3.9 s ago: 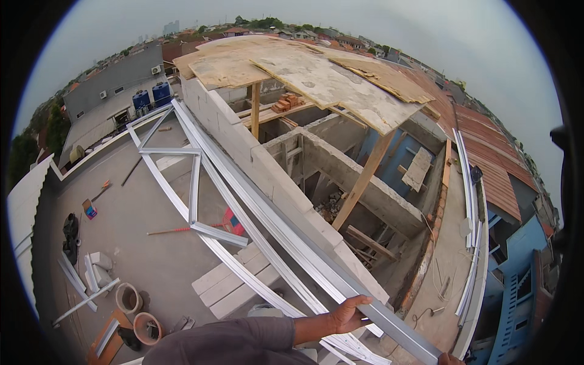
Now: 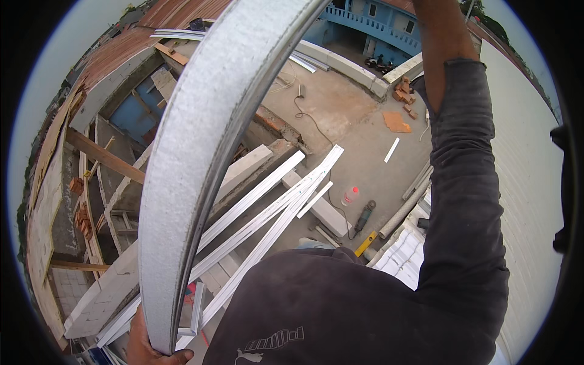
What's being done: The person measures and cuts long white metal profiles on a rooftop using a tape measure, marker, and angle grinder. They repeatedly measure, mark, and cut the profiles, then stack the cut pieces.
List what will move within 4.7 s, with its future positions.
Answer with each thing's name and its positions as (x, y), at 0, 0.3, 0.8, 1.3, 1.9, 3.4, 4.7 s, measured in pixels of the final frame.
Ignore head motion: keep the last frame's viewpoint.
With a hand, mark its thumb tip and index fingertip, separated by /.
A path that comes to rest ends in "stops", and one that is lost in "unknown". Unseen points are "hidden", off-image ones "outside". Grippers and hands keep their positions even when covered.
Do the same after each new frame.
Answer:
long metal profile: (192, 137) (276, 166) (266, 233) (251, 260) (190, 285) (176, 296) (176, 295)
left hand: (188, 354)/(163, 305) (206, 324)/(201, 288) (232, 299)/(223, 275) (269, 255)/(257, 238) (183, 307)/(171, 289) (174, 311)/(164, 299) (169, 313)/(162, 302)

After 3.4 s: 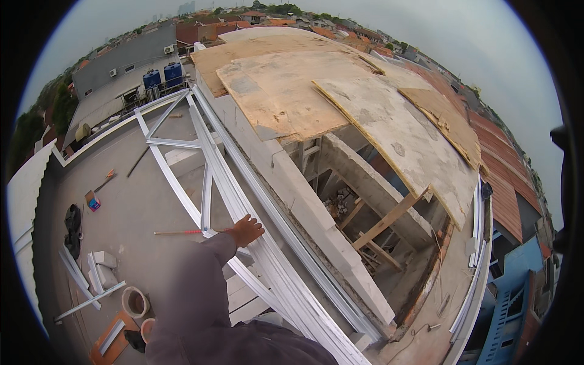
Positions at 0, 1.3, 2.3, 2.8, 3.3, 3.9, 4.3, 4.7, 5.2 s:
long metal profile: (271, 260) (268, 254) (316, 304) (310, 299) (329, 311) (327, 320) (329, 323) (328, 316) (336, 319)
left hand: (245, 243)/(259, 234) (243, 236)/(256, 230) (299, 298)/(314, 291) (292, 294)/(308, 288) (311, 313)/(329, 306) (314, 322)/(331, 314) (316, 327)/(332, 318) (322, 323)/(337, 315) (331, 357)/(340, 357)
right hand: outside (324, 342)/(336, 330) outside outside outside outside outside outside outside

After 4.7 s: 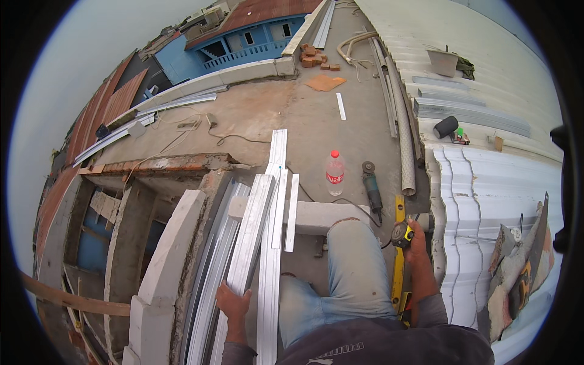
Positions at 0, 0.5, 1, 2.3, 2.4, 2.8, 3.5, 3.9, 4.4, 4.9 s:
long metal profile: (236, 287) (234, 274) stops
yellow tape measure: (402, 235) (362, 262) (345, 246) (343, 247) (343, 247) (343, 234) (262, 316) (254, 323) (247, 359) (242, 355)
black marker: (381, 250) (375, 250) (357, 240) (372, 224) (371, 224) (358, 216) (272, 252) (270, 230) (286, 170) (252, 232)
short white metal strips: (292, 213) (293, 201) (281, 198) (281, 218) (288, 171) (361, 97) stops
left hand: (249, 293)/(222, 282) (292, 236)/(282, 224) (283, 228)/(281, 225) (292, 225)/(288, 218) (302, 174)/(295, 170) (352, 207)/(333, 192) (272, 310)/(258, 307) (260, 321)/(246, 320) (247, 349)/(239, 355) (242, 347)/(233, 353)
right hand: (408, 221)/(403, 221) (355, 259)/(362, 248) (336, 247)/(349, 238) (335, 249)/(352, 235) (335, 248)/(352, 236) (341, 223)/(349, 222) (277, 277)/(279, 265) (269, 250)/(275, 238) (279, 177)/(284, 178) (248, 244)/(249, 245)

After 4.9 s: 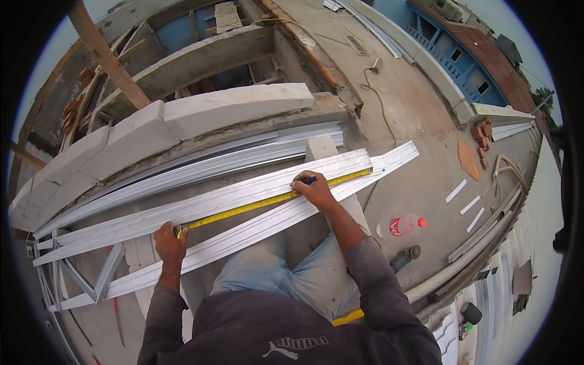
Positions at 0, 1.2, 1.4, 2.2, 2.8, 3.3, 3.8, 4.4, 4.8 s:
yellow tape measure: (177, 232) (178, 229) (178, 228) (300, 254) (317, 319) hidden hidden hidden hidden
black marker: (308, 180) (290, 177) (288, 178) (329, 287) hidden hidden hidden hidden hidden
teal angle grinder: (403, 259) (403, 259) (403, 259) (403, 259) (403, 259) (399, 260) (440, 280) (344, 239) (342, 233)
left hand: (185, 231)/(174, 226) (186, 231)/(175, 226) (186, 230)/(175, 227) (326, 267)/(327, 242) (271, 246)/(271, 226) (233, 245)/(228, 228) (362, 276)/(367, 252) (315, 266)/(321, 243) (258, 217)/(241, 177)
right hand: (294, 182)/(293, 183) (281, 186)/(285, 186) (280, 185)/(285, 184) (307, 282)/(346, 258) (328, 311)/(336, 313) (388, 256)/(394, 261) (443, 274)/(447, 271) (356, 226)/(358, 220) (337, 230)/(346, 222)

